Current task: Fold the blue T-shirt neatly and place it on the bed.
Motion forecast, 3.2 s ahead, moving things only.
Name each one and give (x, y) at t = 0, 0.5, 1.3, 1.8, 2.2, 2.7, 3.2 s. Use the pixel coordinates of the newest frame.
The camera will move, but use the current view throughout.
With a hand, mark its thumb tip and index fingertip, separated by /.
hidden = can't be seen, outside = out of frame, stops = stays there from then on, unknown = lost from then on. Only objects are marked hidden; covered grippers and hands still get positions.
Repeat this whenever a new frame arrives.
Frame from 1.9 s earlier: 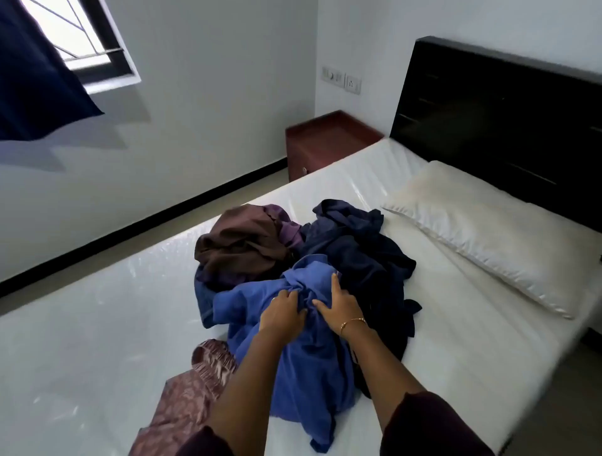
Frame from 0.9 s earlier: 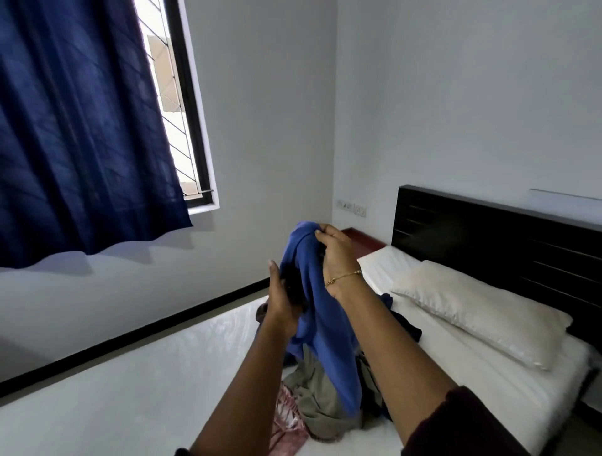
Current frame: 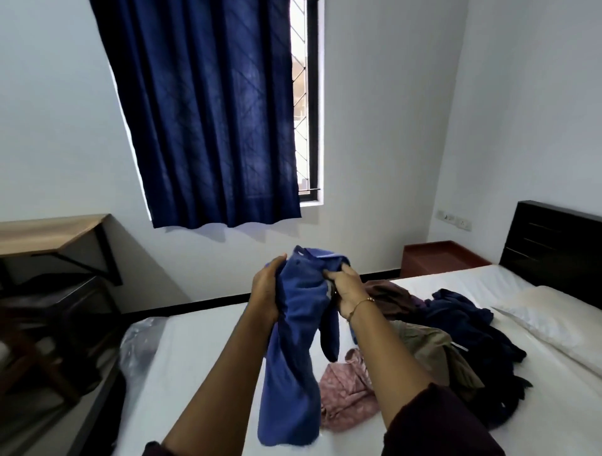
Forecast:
blue polo T-shirt: (296, 338) (295, 333) (279, 321) (260, 325) (257, 339) (254, 356) (250, 365)
left hand: (287, 262)/(290, 273) (269, 261)/(277, 263) (260, 317)/(258, 334) (240, 277)/(249, 278) (247, 309)/(249, 282) (242, 304)/(247, 297) (246, 306)/(241, 304)
right hand: (320, 269)/(320, 257) (294, 249)/(285, 245) (293, 258)/(293, 254) (287, 273)/(292, 270) (274, 290)/(278, 281) (264, 300)/(255, 298) (255, 305)/(245, 296)

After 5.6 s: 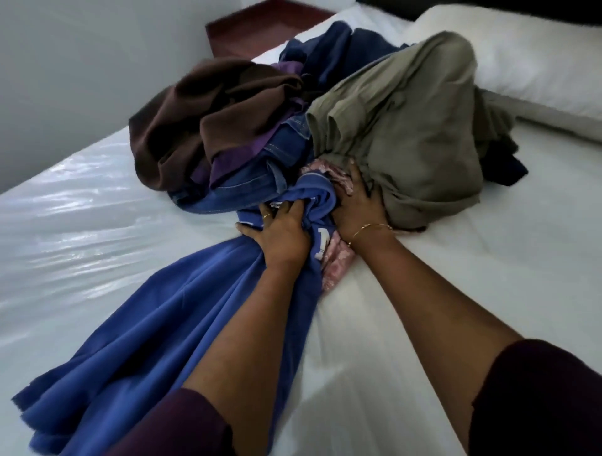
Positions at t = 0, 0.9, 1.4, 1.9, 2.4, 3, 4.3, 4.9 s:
blue polo T-shirt: (193, 329) outside hidden hidden hidden outside outside outside
pink patterned garment: (334, 240) (278, 303) stops
olive green garment: (409, 132) (411, 150) stops
left hand: (293, 224)/(300, 197) outside/(128, 368) unknown
right hand: (333, 197)/(324, 174) (199, 400)/(211, 354) unknown

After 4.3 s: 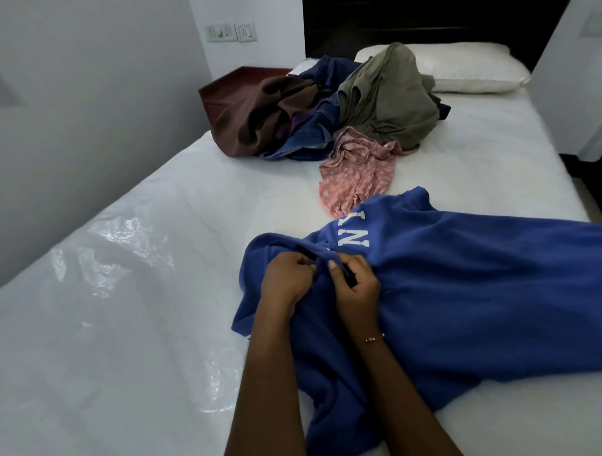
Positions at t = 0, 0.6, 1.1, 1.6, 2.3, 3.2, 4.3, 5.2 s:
blue polo T-shirt: (419, 296) (418, 301) (418, 303) (419, 304) (421, 301) (416, 287) stops
left hand: (312, 263)/(318, 270) (322, 258)/(318, 249) (325, 260)/(337, 249) (332, 258)/(336, 253) (323, 252)/(332, 257) (270, 244)/(280, 236) (322, 261)/(326, 260) (328, 247)/(330, 247)
right hand: (334, 258)/(328, 257) (332, 260)/(328, 252) (336, 259)/(333, 250) (344, 261)/(340, 251) (343, 261)/(337, 253) (344, 259)/(340, 261) (332, 254)/(330, 254) (341, 250)/(338, 247)

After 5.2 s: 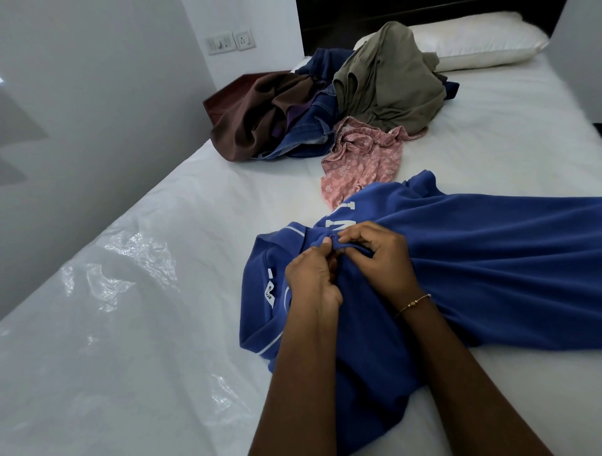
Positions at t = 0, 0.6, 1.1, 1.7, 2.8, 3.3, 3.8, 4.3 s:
blue polo T-shirt: (431, 273) (432, 271) (444, 274) (553, 296) outside hidden hidden outside
left hand: (329, 240)/(331, 240) (332, 246)/(334, 246) (261, 281)/(242, 282) (319, 196)/(330, 163) unknown
right hand: (343, 243)/(340, 239) (344, 240)/(341, 239) (340, 257)/(340, 256) (359, 217)/(347, 193) unknown

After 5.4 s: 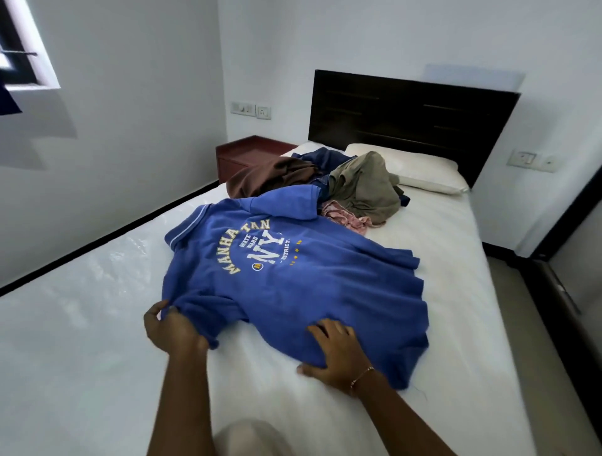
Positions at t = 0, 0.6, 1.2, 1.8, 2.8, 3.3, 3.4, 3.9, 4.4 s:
blue polo T-shirt: (301, 277) (296, 295) (305, 303) (311, 313) (302, 307) (315, 298) (314, 297) (314, 305) (313, 312)
left hand: (181, 304)/(169, 298) (135, 334)/(125, 335) (218, 403)/(204, 345) (231, 359)/(223, 372) (169, 358)/(181, 337) (188, 307)/(172, 321) (175, 312)/(168, 317) (145, 321)/(146, 327) (157, 327)/(144, 320)
right hand: (296, 352)/(308, 332) (398, 372)/(379, 346) (426, 389)/(423, 355) (230, 396)/(229, 347) (237, 351)/(238, 366) (287, 310)/(291, 322) (275, 322)/(290, 320) (260, 346)/(267, 339) (278, 361)/(273, 362)

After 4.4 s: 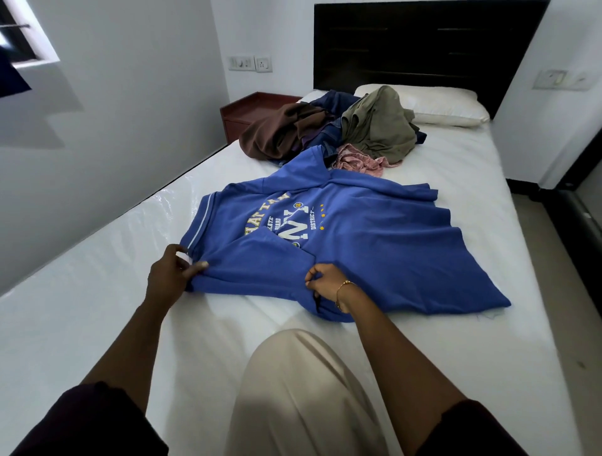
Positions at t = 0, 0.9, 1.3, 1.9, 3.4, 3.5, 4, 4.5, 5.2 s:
blue polo T-shirt: (339, 240) (338, 240) (338, 232) (349, 234) (366, 254) (368, 254) (362, 247) (358, 248) (372, 254)
left hand: (202, 263)/(189, 259) (306, 295)/(319, 290) (298, 271)/(292, 268) (303, 236)/(296, 243) (346, 271)/(340, 272) (349, 284)/(337, 283) (319, 259)/(313, 256) (378, 303)/(370, 279) (393, 309)/(402, 275)
right hand: (311, 284)/(308, 283) (447, 300)/(432, 299) (517, 304)/(490, 291) (532, 259)/(520, 254) (537, 284)/(551, 274) (567, 273)/(557, 266) (540, 244)/(537, 243) (517, 305)/(518, 266) (571, 291)/(571, 280)

